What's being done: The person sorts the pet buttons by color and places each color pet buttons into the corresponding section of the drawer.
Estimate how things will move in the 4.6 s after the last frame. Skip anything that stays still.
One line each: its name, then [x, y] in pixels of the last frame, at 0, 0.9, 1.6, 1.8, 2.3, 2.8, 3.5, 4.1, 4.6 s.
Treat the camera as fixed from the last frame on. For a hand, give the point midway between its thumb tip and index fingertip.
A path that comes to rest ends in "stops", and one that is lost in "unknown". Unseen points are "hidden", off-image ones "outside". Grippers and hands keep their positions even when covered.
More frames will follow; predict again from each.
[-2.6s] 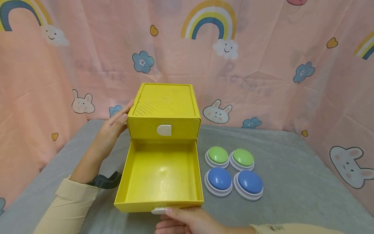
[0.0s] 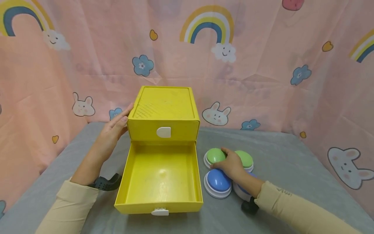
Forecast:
green pet button: [215, 158] [216, 148] [194, 156] [184, 158] [161, 168] [150, 177] [147, 183] stops
right hand: [221, 156] [223, 144] [203, 150] [194, 153] [169, 163] [157, 172] [153, 179] [156, 172] [198, 151]

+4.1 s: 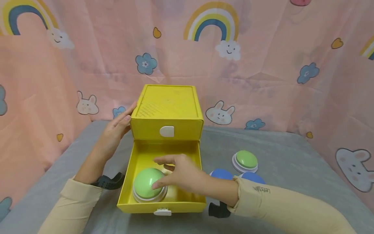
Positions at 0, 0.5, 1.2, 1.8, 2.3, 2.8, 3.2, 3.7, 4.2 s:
green pet button: [245, 161] [245, 161] [245, 161] [245, 161] [245, 161] [243, 159] [243, 160] [244, 153] [223, 148]
right hand: [159, 172] [202, 151] [241, 141] [257, 144] [255, 152] [250, 157] [249, 158] [250, 152] [231, 146]

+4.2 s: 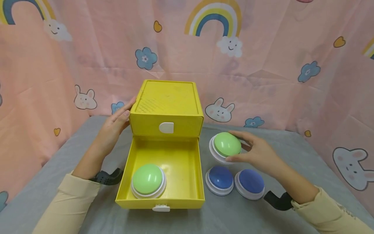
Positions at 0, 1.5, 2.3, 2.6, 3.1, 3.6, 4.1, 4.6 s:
green pet button: [226, 147] [181, 156] [174, 158] stops
right hand: [231, 144] [188, 152] [178, 155] [179, 156] [179, 155] [184, 191] [179, 224] [172, 219]

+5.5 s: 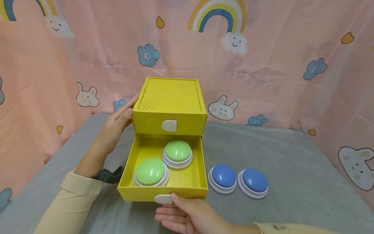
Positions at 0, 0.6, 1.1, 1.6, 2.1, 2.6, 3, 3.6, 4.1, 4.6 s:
yellow plastic drawer: [171, 174] [171, 165] [166, 156] [168, 148] [169, 144] stops
yellow plastic drawer: hidden hidden hidden [164, 160] [164, 160] [164, 160] [164, 160] [168, 158] [168, 159] [167, 171]
right hand: [172, 199] [172, 179] [173, 163] [175, 151] [176, 146] [176, 145] [178, 154] [176, 162] [174, 161] [172, 186]

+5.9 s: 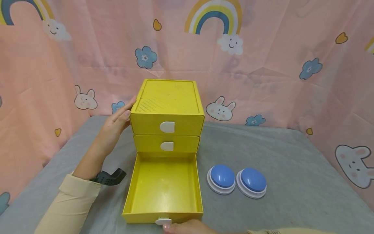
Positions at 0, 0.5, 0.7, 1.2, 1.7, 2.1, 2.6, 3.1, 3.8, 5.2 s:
blue pet button: [221, 179] [221, 179] [221, 179] [221, 179] [222, 178] [218, 174] [199, 165] [170, 174] [151, 187] [150, 196]
right hand: [167, 233] [216, 177] [226, 169] [229, 172] [225, 174] [222, 169] [205, 159] [175, 169] [155, 184] [189, 170]

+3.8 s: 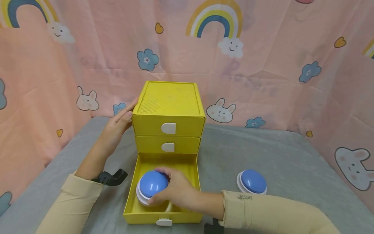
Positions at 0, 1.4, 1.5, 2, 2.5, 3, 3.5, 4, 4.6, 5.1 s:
blue pet button: [153, 187] [151, 196] stops
blue pet button: [252, 182] [252, 182] [252, 182] [252, 182] [252, 182] [253, 184] [254, 185] [246, 178] [213, 171] [194, 171]
right hand: [156, 185] [190, 170] [201, 168] [246, 162] [258, 170] [258, 177] [257, 180] [249, 172] [216, 165] [198, 166]

